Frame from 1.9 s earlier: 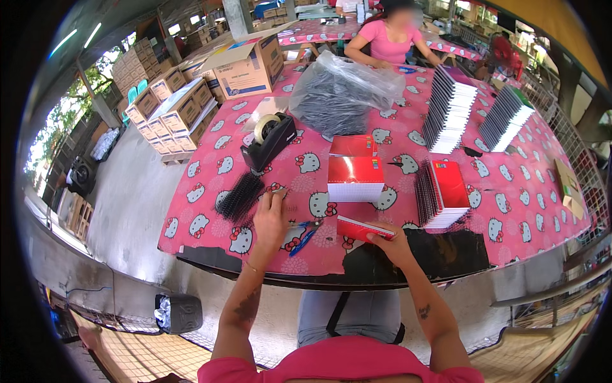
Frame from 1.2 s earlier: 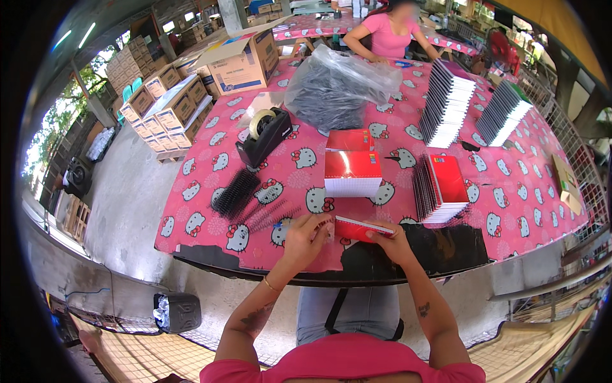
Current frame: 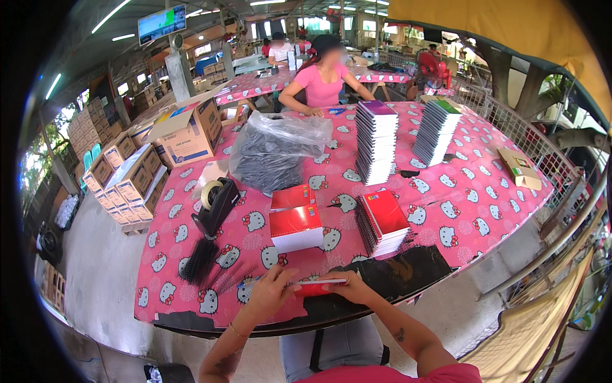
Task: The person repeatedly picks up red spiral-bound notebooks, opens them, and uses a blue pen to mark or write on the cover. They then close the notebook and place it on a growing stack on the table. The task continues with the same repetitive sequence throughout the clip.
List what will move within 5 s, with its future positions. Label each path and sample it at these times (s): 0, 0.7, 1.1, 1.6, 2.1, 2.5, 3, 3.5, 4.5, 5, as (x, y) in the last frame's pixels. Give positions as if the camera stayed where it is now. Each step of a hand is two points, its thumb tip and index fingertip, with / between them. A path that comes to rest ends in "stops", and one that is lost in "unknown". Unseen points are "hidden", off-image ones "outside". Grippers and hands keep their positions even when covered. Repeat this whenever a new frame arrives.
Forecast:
black spiral coil: (279, 285) (297, 274) (304, 273) (310, 280) (315, 283) (316, 284) (316, 279) (308, 277) (306, 286) hidden
left hand: (297, 288)/(293, 278) (314, 288)/(288, 259) (319, 299)/(302, 272) (312, 287)/(311, 280) (314, 289)/(311, 283) (316, 290)/(311, 284) (327, 294)/(304, 264) (340, 302)/(324, 269) (301, 285)/(301, 271) (307, 285)/(305, 270)

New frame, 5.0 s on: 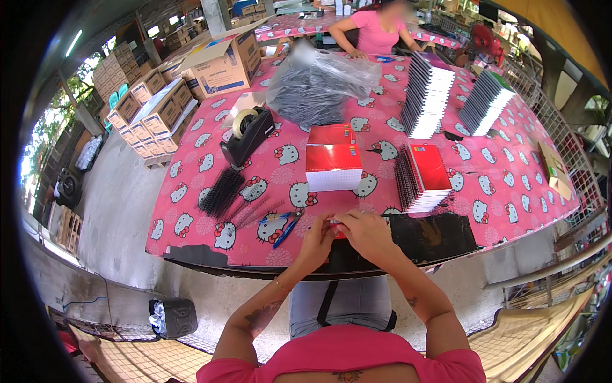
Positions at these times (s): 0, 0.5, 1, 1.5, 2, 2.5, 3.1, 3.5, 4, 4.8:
red notebook: (350, 228) (347, 227) (348, 225) (351, 224) (433, 163) (443, 150) (430, 165) stops
red notebook: (334, 157) (334, 157) (334, 157) (334, 157) (334, 157) (334, 157) (334, 157) (332, 156) (358, 227) (355, 224)
blue-handled pliers: (285, 226) (284, 221) (328, 240) (327, 237) (299, 226) (286, 235) stops
left hand: (333, 230)/(335, 214) (297, 230)/(294, 213) (318, 234)/(332, 233) (319, 233)/(329, 231) (326, 216)/(318, 190) (413, 161)/(411, 134) (422, 181)/(418, 169) (340, 174)/(344, 160) (339, 217)/(343, 202) (321, 220)/(321, 212)
right hand: (341, 231)/(339, 218) (341, 224)/(341, 213) (340, 221)/(342, 213) (340, 220)/(342, 212) (440, 162)/(435, 151) (447, 160)/(474, 141) (431, 172)/(438, 158) (437, 166)/(448, 146) (369, 229)/(372, 216) (361, 232)/(357, 218)

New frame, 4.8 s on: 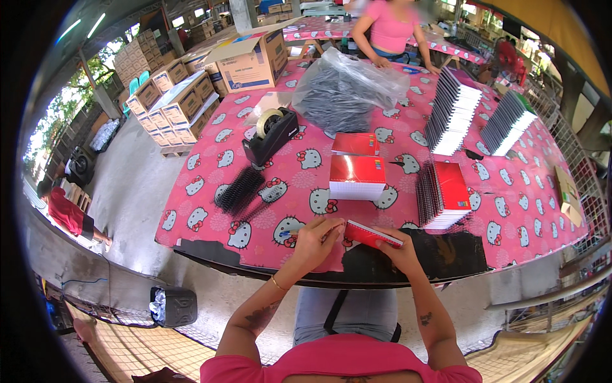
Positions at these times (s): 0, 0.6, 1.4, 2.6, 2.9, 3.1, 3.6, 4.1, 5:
red notebook: (372, 236) (372, 241) (372, 243) (373, 248) (372, 250) (370, 251) (369, 248) (373, 246) (362, 250)
black spiral coil: (327, 226) (334, 223) (363, 225) (368, 235) (366, 236) (366, 238) (364, 234) (367, 236) (361, 239)
left hand: (339, 229)/(340, 221) (341, 228)/(343, 220) (361, 265)/(351, 235) unknown
right hand: (377, 244)/(375, 230) (378, 247)/(374, 235) (374, 246)/(372, 232) (377, 253)/(376, 240) (377, 254)/(376, 241) (375, 255)/(373, 243) (376, 251)/(373, 240) (374, 247)/(373, 237) (368, 255)/(367, 239)

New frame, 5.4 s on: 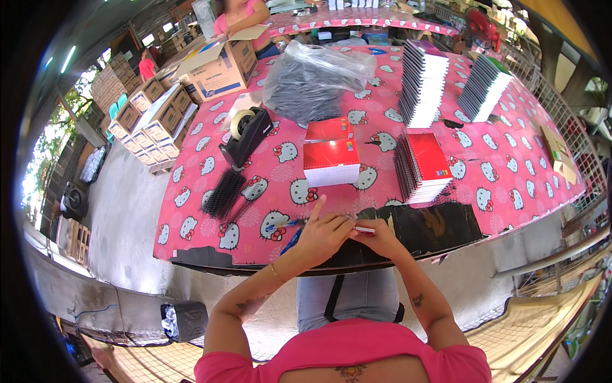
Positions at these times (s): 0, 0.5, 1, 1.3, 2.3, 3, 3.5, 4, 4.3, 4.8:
red notebook: (348, 230) (344, 227) (340, 224) (340, 225) (372, 228) (373, 226) (427, 163) (426, 152) (430, 152) (430, 155)
red notebook: (331, 154) (331, 154) (331, 154) (331, 154) (331, 154) (331, 154) (331, 154) (331, 154) (333, 151) (365, 222)
blue-handled pliers: (292, 233) (292, 233) (292, 233) (292, 233) (298, 231) (347, 241) (302, 225) (303, 221) (294, 226) (294, 226)
left hand: (349, 237)/(352, 218) (368, 248)/(358, 212) (363, 252)/(362, 226) (359, 234)/(362, 220) (301, 235)/(298, 215) (338, 233)/(351, 234) (307, 233)/(305, 218) (310, 214)/(306, 198) (328, 173)/(331, 160) (346, 220)/(349, 208)
right hand: (350, 234)/(348, 225) (355, 237)/(351, 227) (352, 237)/(350, 227) (350, 237)/(349, 226) (361, 227)/(357, 216) (364, 221)/(365, 214) (434, 156)/(438, 145) (426, 152)/(437, 138) (413, 176)/(421, 154) (370, 224)/(377, 207)

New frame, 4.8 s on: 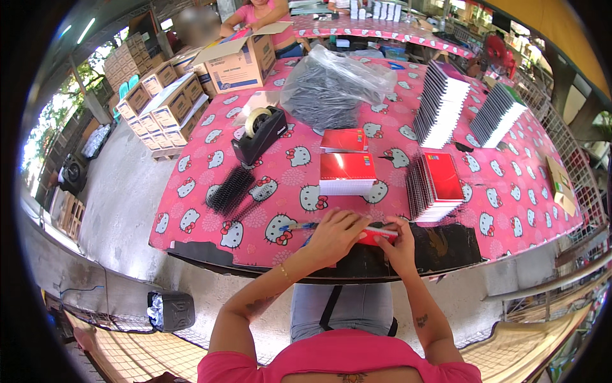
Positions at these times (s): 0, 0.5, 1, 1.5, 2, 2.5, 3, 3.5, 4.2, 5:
red notebook: (371, 235) (361, 229) (364, 231) (360, 231) (360, 238) (359, 238) (372, 234) (367, 236) (361, 237) (375, 263)
black spiral coil: hidden (250, 192) (323, 222) (320, 216) (335, 224) (345, 224) (367, 221) (366, 223) (362, 232) (383, 248)
left hand: (354, 231)/(358, 220) (258, 194)/(254, 188) (333, 226)/(333, 216) (329, 221)/(328, 217) (337, 232)/(337, 216) (335, 232)/(338, 216) (365, 260)/(358, 221) (370, 268)/(370, 226) (380, 268)/(380, 231) (373, 238)/(372, 223)
right hand: (375, 237)/(384, 222) (368, 235)/(367, 223) (371, 236)/(368, 225) (370, 236)/(366, 226) (368, 240)/(364, 229) (367, 241)/(364, 229) (376, 239)/(374, 223) (371, 243)/(372, 220) (369, 247)/(373, 224) (391, 247)/(388, 238)

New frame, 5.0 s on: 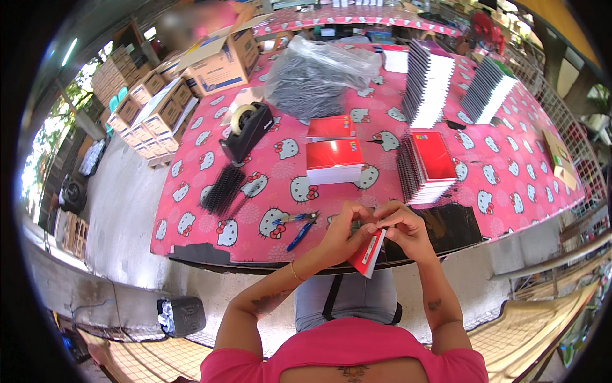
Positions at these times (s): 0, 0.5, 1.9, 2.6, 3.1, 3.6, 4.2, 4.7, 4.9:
red notebook: (368, 251) (377, 229) (427, 154) stops
red notebook: (335, 154) (335, 154) (335, 154) (355, 175) (352, 220) (350, 219) (349, 224) stops
blue-handled pliers: (300, 226) (313, 238) (302, 231) (313, 244) stops
black spiral coil: hidden hidden hidden hidden hidden (241, 185) (308, 208) (309, 213) (310, 213)
left hand: (365, 225)/(363, 210) (309, 229)/(312, 222) (314, 224)/(312, 211) (336, 190)/(341, 175) (307, 212)/(298, 194) (246, 188)/(243, 184) (317, 211)/(316, 200) (318, 216)/(319, 210) (318, 215)/(319, 210)
right hand: (383, 233)/(379, 225) (361, 224)/(363, 215) (423, 166)/(409, 159) (386, 200)/(388, 175) (364, 222)/(364, 211) (362, 223)/(358, 212) (360, 230)/(357, 219) stops

